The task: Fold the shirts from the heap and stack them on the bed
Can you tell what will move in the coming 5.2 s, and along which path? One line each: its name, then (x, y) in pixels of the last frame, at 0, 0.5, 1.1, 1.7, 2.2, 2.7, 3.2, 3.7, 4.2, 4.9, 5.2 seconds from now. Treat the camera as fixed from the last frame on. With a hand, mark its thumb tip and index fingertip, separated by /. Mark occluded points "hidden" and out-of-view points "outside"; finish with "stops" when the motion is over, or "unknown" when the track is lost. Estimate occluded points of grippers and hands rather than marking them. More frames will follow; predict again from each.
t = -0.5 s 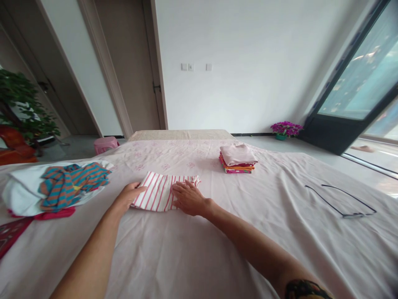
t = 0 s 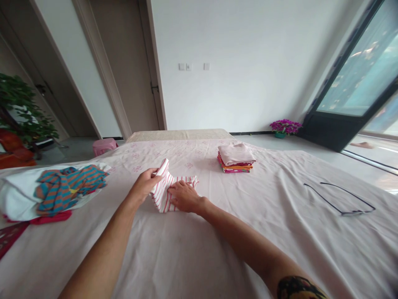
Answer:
white shirt with red stripes: (167, 191) (182, 184) (184, 187) (182, 189) (183, 193) (182, 194) (183, 193) (180, 196) stops
left hand: (164, 177)/(164, 171) (190, 192)/(192, 180) (198, 205)/(204, 200) (184, 207)/(192, 207) (166, 212)/(174, 208) (172, 206)/(172, 211) (183, 201)/(180, 188) (158, 190)/(159, 196) (163, 187)/(164, 190) (166, 185)/(166, 186) (164, 185)/(165, 185)
right hand: (171, 200)/(171, 196) (195, 175)/(191, 180) (195, 174)/(194, 167) (193, 181)/(191, 177) (202, 199)/(196, 190) (208, 193)/(199, 192) (186, 191)/(185, 179) stops

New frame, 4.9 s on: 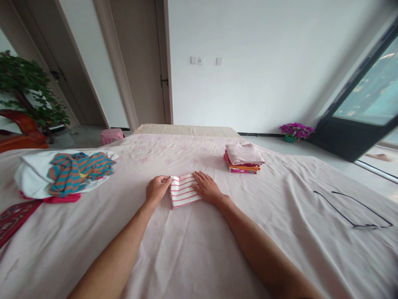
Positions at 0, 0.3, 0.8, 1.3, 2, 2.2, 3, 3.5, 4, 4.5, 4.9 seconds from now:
white shirt with red stripes: (186, 190) (185, 189) (189, 190) (194, 187) (192, 188) (192, 188) (190, 187) (189, 186) (188, 185) (221, 158) (247, 149)
left hand: (171, 179)/(171, 179) (170, 178)/(170, 179) (183, 186)/(185, 177) (189, 196)/(185, 182) (186, 197)/(184, 182) (187, 203)/(188, 189) (180, 200)/(187, 193) (180, 200)/(186, 193) (181, 199)/(186, 195) (176, 189)/(180, 184) (180, 190)/(183, 187)
right hand: (193, 185)/(193, 174) (193, 185)/(193, 174) (193, 185)/(193, 174) (207, 178)/(205, 172) (199, 184)/(198, 174) (203, 181)/(201, 174) (217, 199)/(216, 196) (200, 192)/(194, 193) (191, 189)/(190, 188) (226, 161)/(228, 155) (251, 147)/(251, 142)

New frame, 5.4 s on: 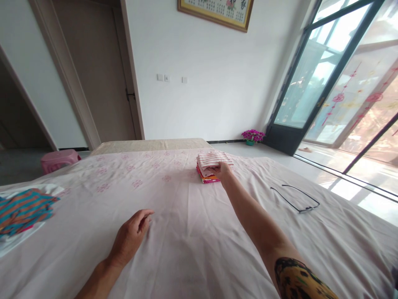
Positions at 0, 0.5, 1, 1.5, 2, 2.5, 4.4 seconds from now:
right hand: (216, 162)/(217, 159) (224, 158)/(221, 154) (203, 163)/(203, 158) (204, 164)/(203, 159) (205, 171)/(205, 161) (175, 209)/(174, 198) (179, 206)/(175, 198)

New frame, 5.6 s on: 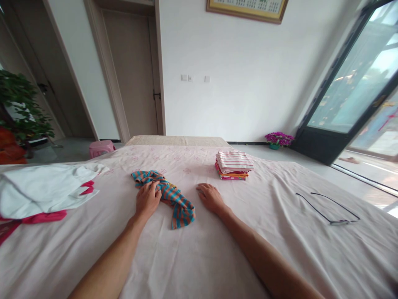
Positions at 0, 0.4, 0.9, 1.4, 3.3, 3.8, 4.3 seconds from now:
teal and orange striped T-shirt: (167, 192) (167, 190) (168, 189) (180, 185) (179, 170) (158, 121) (177, 176)
left hand: (159, 189)/(159, 182) (154, 189)/(154, 183) (153, 185)/(153, 180) (180, 202)/(189, 197) unknown
right hand: (201, 193)/(196, 189) (200, 193)/(196, 189) (190, 206)/(189, 204) (217, 185)/(211, 178) (231, 155)/(230, 154) (203, 124)/(207, 120) (203, 175)/(201, 170)

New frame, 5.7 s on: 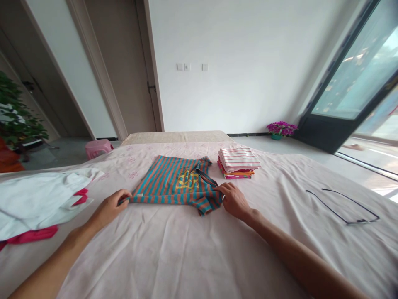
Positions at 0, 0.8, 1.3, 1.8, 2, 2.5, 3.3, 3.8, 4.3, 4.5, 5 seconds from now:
teal and orange striped T-shirt: (175, 181) (151, 185) (159, 139) (166, 171) (165, 175) (164, 185) (153, 217) (161, 136) (163, 167) (162, 171) (158, 193)
left hand: (127, 201)/(129, 197) (78, 178)/(81, 176) unknown
right hand: (227, 199)/(214, 192) (224, 176)/(221, 181) (212, 114)/(209, 111) (211, 178)/(204, 180) (217, 188)/(208, 189) (230, 209)/(219, 210) (232, 228)/(223, 237) (212, 111)/(210, 109) (214, 175)/(211, 177) (217, 184)/(214, 186) (231, 214)/(225, 218)

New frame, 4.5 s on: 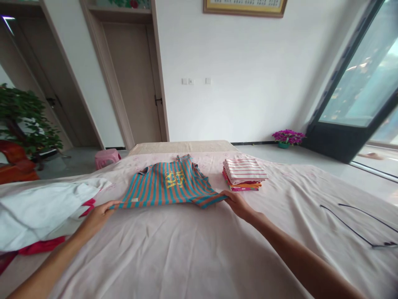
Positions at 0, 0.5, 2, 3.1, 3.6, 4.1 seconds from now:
teal and orange striped T-shirt: (167, 184) (163, 206) (165, 212) (167, 209) (163, 210) (162, 211)
left hand: (117, 210)/(122, 207) (95, 249)/(104, 249) (151, 189)/(148, 183) (147, 190)/(144, 186) (206, 246)/(211, 243) (204, 244)/(206, 220)
right hand: (222, 198)/(219, 200) (238, 232)/(232, 236) (198, 172)/(201, 174) (215, 185)/(214, 185) (216, 207)/(214, 206) (217, 209)/(214, 206)

